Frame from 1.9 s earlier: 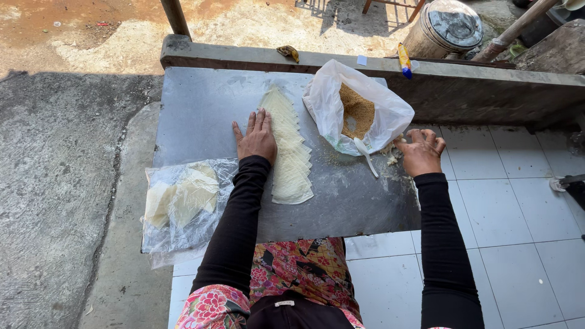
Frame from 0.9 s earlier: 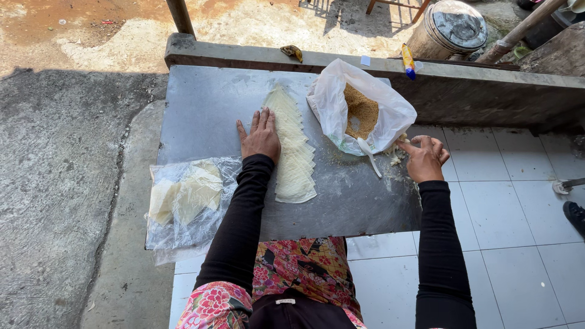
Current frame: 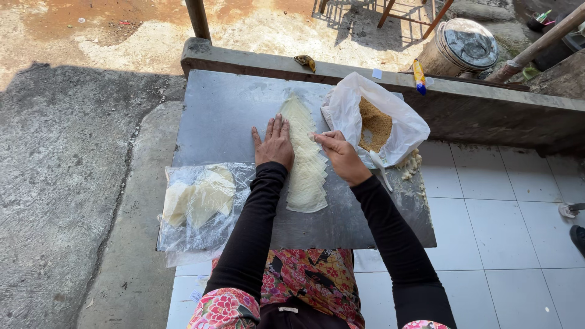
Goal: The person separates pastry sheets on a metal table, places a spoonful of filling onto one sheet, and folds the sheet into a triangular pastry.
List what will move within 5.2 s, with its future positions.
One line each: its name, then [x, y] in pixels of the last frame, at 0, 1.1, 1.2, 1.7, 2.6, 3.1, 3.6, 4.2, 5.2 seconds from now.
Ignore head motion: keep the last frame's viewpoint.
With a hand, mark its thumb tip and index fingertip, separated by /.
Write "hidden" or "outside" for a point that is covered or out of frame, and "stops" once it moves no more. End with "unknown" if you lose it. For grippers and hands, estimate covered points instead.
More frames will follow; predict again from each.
right hand: [323, 149]/[313, 136] [319, 131]/[300, 124] [318, 135]/[295, 131] [314, 116]/[291, 113] [315, 101]/[296, 96] [312, 94]/[298, 89] [316, 96]/[308, 89] [319, 101]/[292, 95] [400, 196]/[404, 173]

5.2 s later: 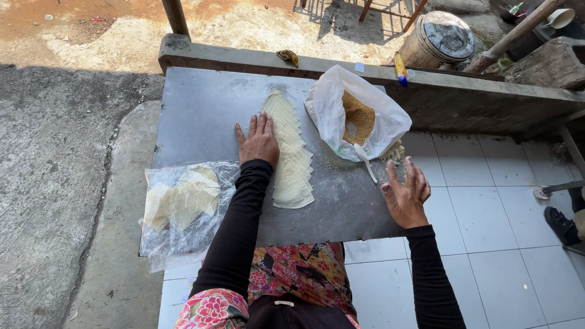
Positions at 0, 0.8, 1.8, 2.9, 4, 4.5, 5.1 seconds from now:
left hand: [267, 133]/[267, 115] [267, 133]/[267, 115] [267, 131]/[265, 112] [268, 119]/[263, 112] [257, 216]/[239, 196] [288, 190]/[276, 189] [291, 195]/[280, 190]
right hand: [385, 189]/[389, 166] [379, 186]/[382, 168] [411, 196]/[398, 195] [368, 175]/[375, 159] [371, 175]/[377, 161] [377, 174]/[379, 163] [380, 172]/[385, 162]

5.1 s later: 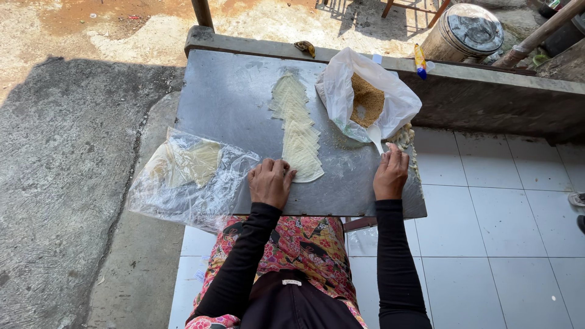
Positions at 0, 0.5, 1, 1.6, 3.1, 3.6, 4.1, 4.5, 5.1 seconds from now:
white plastic spoon: [377, 139] [378, 138] [374, 138] [372, 138] [372, 137] [380, 113] [369, 108] [375, 116] [306, 180]
pastry sheet for a small filled roll: [304, 168] [304, 166] [303, 169] [305, 168] [291, 169] [293, 170] [293, 177] stops
left hand: [295, 171]/[285, 166] [292, 169]/[285, 166] [292, 173]/[276, 174] [297, 178]/[282, 178] [279, 174]/[270, 161] [281, 174]/[278, 165] [281, 173]/[275, 166] [282, 180]/[275, 173] [277, 180]/[272, 178]
right hand: [385, 154]/[390, 143] [378, 158]/[386, 147] [381, 157]/[387, 147] [379, 157]/[385, 147] [378, 157]/[383, 148] [388, 127]/[393, 118] [377, 118]/[379, 114] [384, 127]/[386, 123] [327, 190]/[325, 185]

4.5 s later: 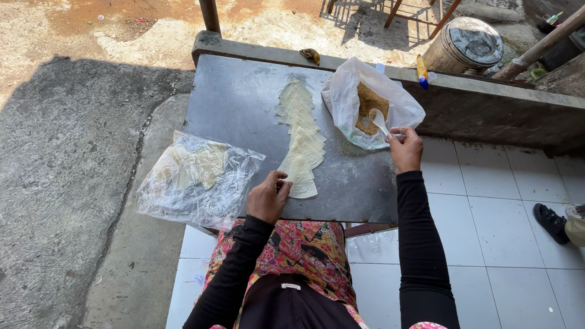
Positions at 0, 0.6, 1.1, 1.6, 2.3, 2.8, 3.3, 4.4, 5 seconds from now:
white plastic spoon: [381, 124] [313, 185] [304, 187] [336, 176] [363, 157] stops
left hand: [288, 184]/[282, 177] [284, 183]/[279, 182] [283, 184]/[279, 183] [279, 181]/[276, 178] [284, 187]/[283, 182] [286, 187]/[285, 182] [288, 187]/[288, 182] [292, 191]/[291, 182] [287, 194]/[287, 189]
right hand: [389, 135]/[392, 131] [333, 195]/[330, 190] [331, 198]/[323, 192] [353, 190]/[354, 182] [320, 201]/[321, 191] [309, 190]/[306, 184] [300, 191]/[301, 180] [303, 193]/[299, 181] [303, 193]/[298, 186]

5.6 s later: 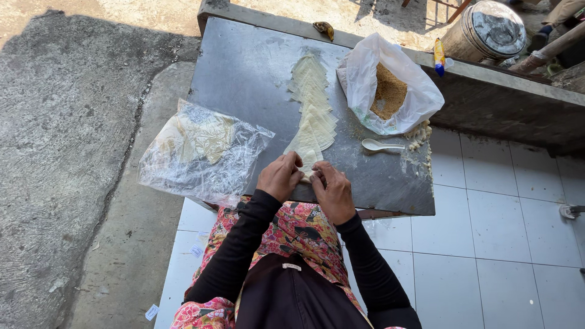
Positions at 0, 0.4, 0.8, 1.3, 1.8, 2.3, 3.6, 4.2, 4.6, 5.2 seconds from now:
pastry sheet for a small filled roll: [307, 171] [308, 170] [303, 174] [305, 172] [307, 170] [307, 166] [305, 148] [333, 143] [346, 146] [347, 146]
left hand: [301, 173]/[296, 165] [301, 181]/[299, 174] [299, 175]/[296, 172] [299, 171]/[295, 168] [302, 171]/[296, 165] [300, 163]/[295, 161] [294, 159]/[290, 142] [298, 156]/[288, 141] [308, 147]/[298, 141] [306, 132]/[295, 128]
right hand: [314, 178]/[314, 169] [310, 179]/[309, 174] [306, 180]/[308, 173] [308, 177]/[310, 169] [313, 175]/[311, 165] [310, 172]/[311, 161] [320, 159]/[315, 136] [336, 145]/[337, 140] [349, 152]/[351, 146] [350, 152]/[353, 146]

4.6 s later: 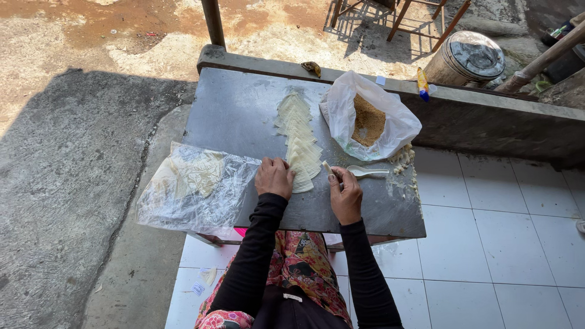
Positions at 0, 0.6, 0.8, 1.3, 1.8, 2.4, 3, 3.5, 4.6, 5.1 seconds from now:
white plastic spoon: [366, 172] [366, 172] [366, 172] [366, 172] [366, 172] [366, 172] [366, 172] [366, 172] [377, 128] [369, 123]
pastry sheet for a small filled roll: [328, 169] [329, 169] [326, 169] [327, 168] [329, 168] [282, 282] [304, 258] [323, 237] hidden hidden
stack of triangular pastry sheets: [303, 166] [303, 164] [304, 161] [295, 150] [259, 139] [258, 139] [257, 135] stops
single triangular pastry sheet: hidden hidden hidden hidden hidden hidden [258, 139] [291, 166] [296, 174] [297, 173]
left hand: [294, 172]/[284, 167] [292, 158]/[281, 156] [292, 156]/[284, 153] [282, 141]/[276, 138] [246, 127]/[242, 130] [257, 166]/[248, 148] [253, 153]/[252, 152] [290, 183]/[292, 179] [285, 178]/[279, 170] [284, 178]/[280, 174]
right hand: [331, 174]/[333, 168] [332, 175]/[334, 169] [331, 175]/[333, 169] [331, 175]/[333, 168] [332, 176]/[337, 166] [286, 278]/[284, 274] [295, 248]/[291, 240] [327, 246]/[320, 234] [384, 134]/[389, 130] [372, 129]/[378, 129]

